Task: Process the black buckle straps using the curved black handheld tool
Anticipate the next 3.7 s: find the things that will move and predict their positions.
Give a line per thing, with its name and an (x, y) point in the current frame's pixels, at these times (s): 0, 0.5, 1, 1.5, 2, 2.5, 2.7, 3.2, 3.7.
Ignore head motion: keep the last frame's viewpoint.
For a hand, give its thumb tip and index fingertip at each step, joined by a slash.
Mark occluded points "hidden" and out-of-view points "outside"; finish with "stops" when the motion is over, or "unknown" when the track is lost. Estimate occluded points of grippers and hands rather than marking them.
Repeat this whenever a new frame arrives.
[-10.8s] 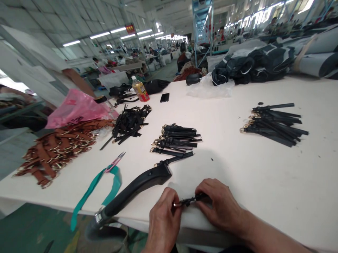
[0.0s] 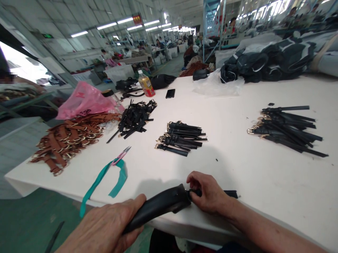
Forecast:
curved black handheld tool: (157, 205) (155, 205) (161, 199) (160, 197) (162, 194) (156, 204) (161, 196) (163, 198) (163, 200)
left hand: (134, 223)/(140, 217) (134, 222)/(140, 218) (139, 217)/(142, 217) (144, 213)/(144, 213) (147, 210)/(147, 209) (138, 218)/(137, 221) (145, 211)/(146, 211) (147, 214)/(146, 215) (148, 216)/(146, 218)
right hand: (196, 196)/(189, 186) (200, 195)/(190, 187) (201, 194)/(190, 185) (200, 193)/(191, 185) stops

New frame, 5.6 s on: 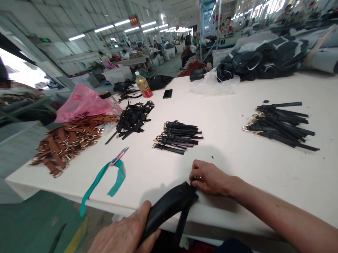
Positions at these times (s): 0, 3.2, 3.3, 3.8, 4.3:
curved black handheld tool: hidden hidden (170, 201) (175, 199) (177, 196)
black buckle strap: (185, 213) (193, 192) (197, 188) hidden hidden

